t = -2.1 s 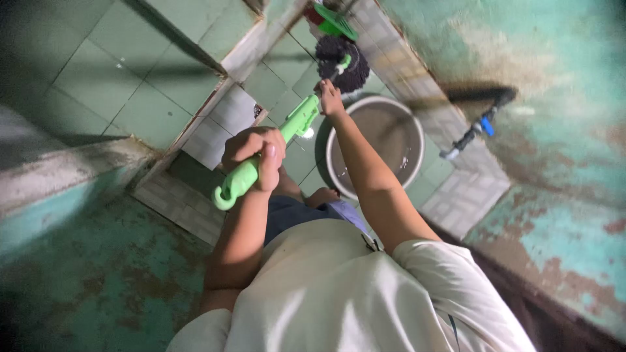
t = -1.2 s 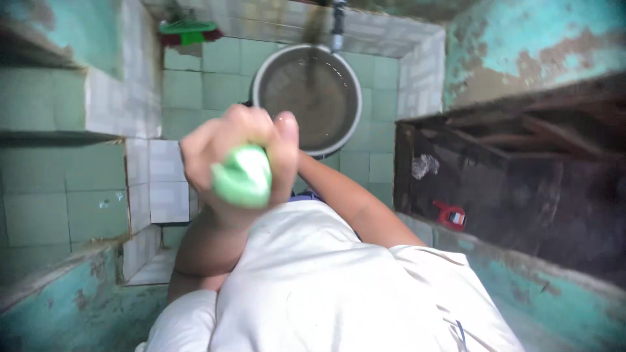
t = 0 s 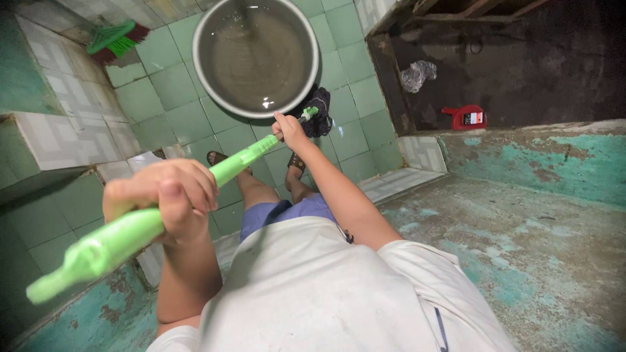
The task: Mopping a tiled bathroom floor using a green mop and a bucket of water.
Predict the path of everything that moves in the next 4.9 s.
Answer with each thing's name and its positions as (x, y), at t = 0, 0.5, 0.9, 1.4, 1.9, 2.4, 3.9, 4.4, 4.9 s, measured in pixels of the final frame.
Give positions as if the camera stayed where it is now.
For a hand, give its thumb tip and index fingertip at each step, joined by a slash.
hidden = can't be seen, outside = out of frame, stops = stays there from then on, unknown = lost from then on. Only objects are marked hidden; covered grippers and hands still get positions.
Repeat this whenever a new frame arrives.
green-handled mop with black head: (259, 150) (273, 135) (315, 125) (325, 118) (271, 51) (250, 36) outside outside outside
left hand: (173, 175)/(157, 182) (170, 86)/(162, 94) (280, 65)/(260, 69) (327, 140)/(280, 126) (217, 8)/(197, 15) outside outside outside outside
right hand: (277, 111)/(284, 136) (306, 122)/(301, 142) (344, 118)/(333, 138) (353, 102)/(329, 116) (303, 44)/(289, 64) (294, 55)/(278, 65) outside outside outside

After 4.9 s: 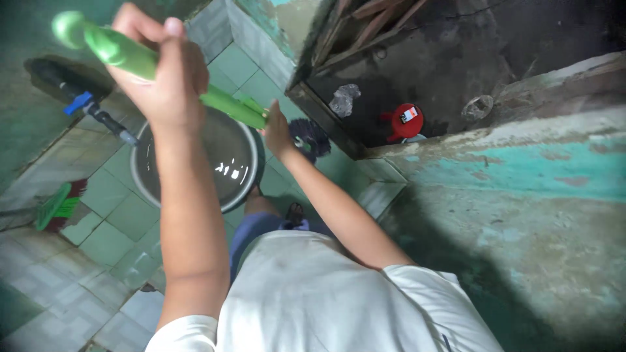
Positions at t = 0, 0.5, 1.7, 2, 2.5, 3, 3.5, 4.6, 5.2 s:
green-handled mop with black head: (246, 112) (330, 167) outside outside outside outside outside (71, 342) outside
left hand: (171, 23)/(155, 44) (345, 153)/(324, 171) outside outside outside outside outside outside outside
right hand: (273, 104)/(259, 122) (341, 146)/(326, 159) outside outside outside/(170, 350) (93, 319)/(127, 319) (28, 267)/(59, 277) (87, 276)/(95, 279) outside

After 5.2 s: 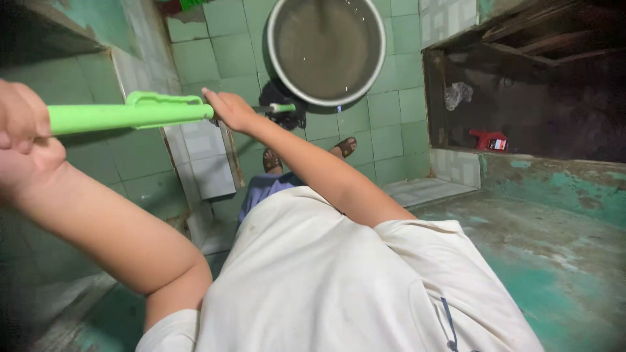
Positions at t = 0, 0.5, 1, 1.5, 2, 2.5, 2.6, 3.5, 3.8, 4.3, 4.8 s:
green-handled mop with black head: (181, 111) (293, 89) (448, 48) outside outside (537, 25) (548, 53) (489, 208) (445, 169) (368, 143) (405, 252)
left hand: outside/(3, 144) (221, 11)/(212, 26) outside outside outside outside outside outside outside/(613, 212) (483, 194)/(488, 197) outside
right hand: (206, 94)/(209, 106) (310, 88)/(308, 97) (434, 67)/(407, 74) outside/(434, 2) outside (459, 6)/(461, 31) (450, 42)/(453, 61) (398, 194)/(402, 186) (358, 162)/(366, 153) (297, 122)/(308, 129) (336, 214)/(338, 214)

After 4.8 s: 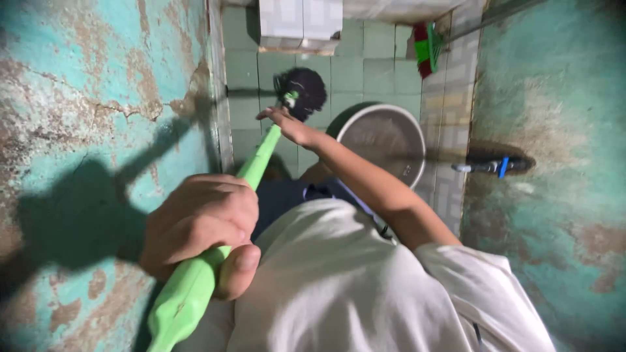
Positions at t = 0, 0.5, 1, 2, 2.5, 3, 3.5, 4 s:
green-handled mop with black head: (265, 150) (270, 107) (384, 22) outside outside outside outside (478, 52)
left hand: (261, 242)/(239, 234) (324, 124)/(289, 126) outside outside outside outside outside (587, 23)/(570, 22)
right hand: (269, 111)/(259, 119) (260, 87)/(254, 107) (358, 28)/(355, 53) outside outside outside (436, 25)/(443, 25) (458, 69)/(457, 76)

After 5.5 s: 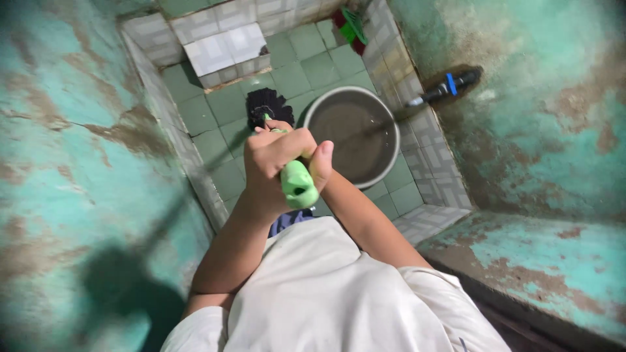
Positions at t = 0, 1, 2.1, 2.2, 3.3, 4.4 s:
green-handled mop with black head: (281, 137) (439, 237) (386, 195) (398, 213) (449, 192) (359, 229)
left hand: (325, 141)/(304, 162) (498, 288)/(478, 281) (455, 196)/(429, 183) (470, 250)/(442, 225) (531, 187)/(527, 180) (449, 224)/(436, 206)
right hand: (257, 151)/(258, 145) (416, 208)/(408, 222) (360, 180)/(352, 190) (375, 190)/(366, 202) (415, 182)/(410, 196) (331, 226)/(327, 227)

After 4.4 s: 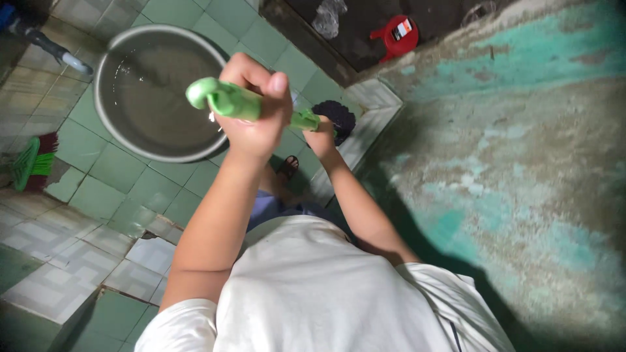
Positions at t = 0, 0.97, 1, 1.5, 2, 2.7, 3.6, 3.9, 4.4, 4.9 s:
green-handled mop with black head: (303, 120) (170, 162) (164, 164) (184, 151) (255, 205) (243, 27) outside outside outside (292, 180)
left hand: (284, 80)/(265, 97) outside outside outside (299, 268)/(252, 276) (302, 5)/(256, 22) outside outside outside (338, 196)/(347, 210)
right hand: (299, 123)/(301, 125) (200, 171)/(192, 168) (190, 175)/(181, 171) (186, 169)/(183, 163) (263, 167)/(263, 160) (304, 3)/(274, 29) outside outside (219, 27)/(213, 33) (250, 144)/(251, 151)

